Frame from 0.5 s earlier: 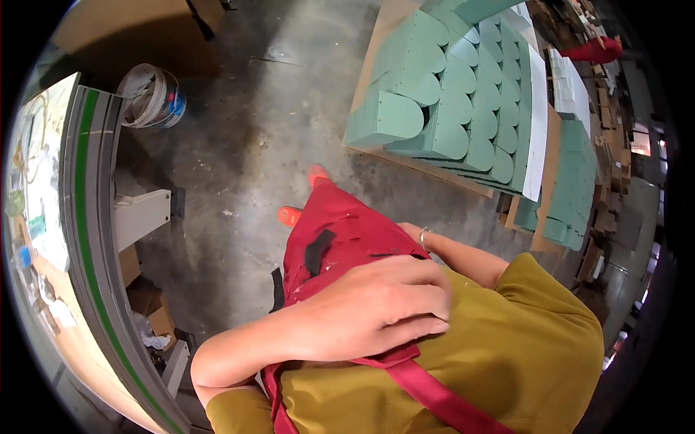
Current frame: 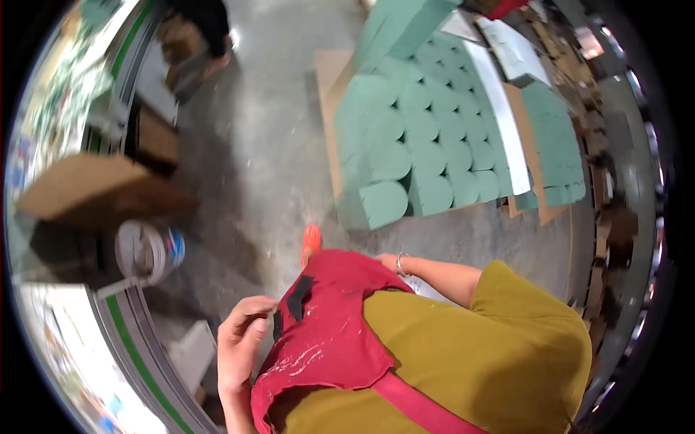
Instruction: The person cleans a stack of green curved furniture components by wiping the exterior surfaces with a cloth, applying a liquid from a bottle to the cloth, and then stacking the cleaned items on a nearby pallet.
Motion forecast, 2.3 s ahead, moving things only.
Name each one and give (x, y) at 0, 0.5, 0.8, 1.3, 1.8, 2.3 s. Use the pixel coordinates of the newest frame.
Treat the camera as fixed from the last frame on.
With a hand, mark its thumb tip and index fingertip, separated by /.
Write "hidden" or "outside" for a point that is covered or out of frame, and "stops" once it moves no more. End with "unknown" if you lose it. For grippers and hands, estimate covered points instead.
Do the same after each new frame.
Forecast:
white speckled cloth bundle: (426, 290) (414, 274) hidden hidden hidden (357, 9)
left hand: (267, 321)/(274, 309) (208, 179)/(214, 177) (240, 117)/(246, 118) (235, 79)/(236, 82) (258, 24)/(259, 30) (285, 10)/(284, 16)
right hand: (371, 272)/(367, 267) (361, 257)/(366, 262) (322, 252)/(323, 263) (324, 144)/(320, 162) (293, 67)/(298, 76) (326, 6)/(326, 12)

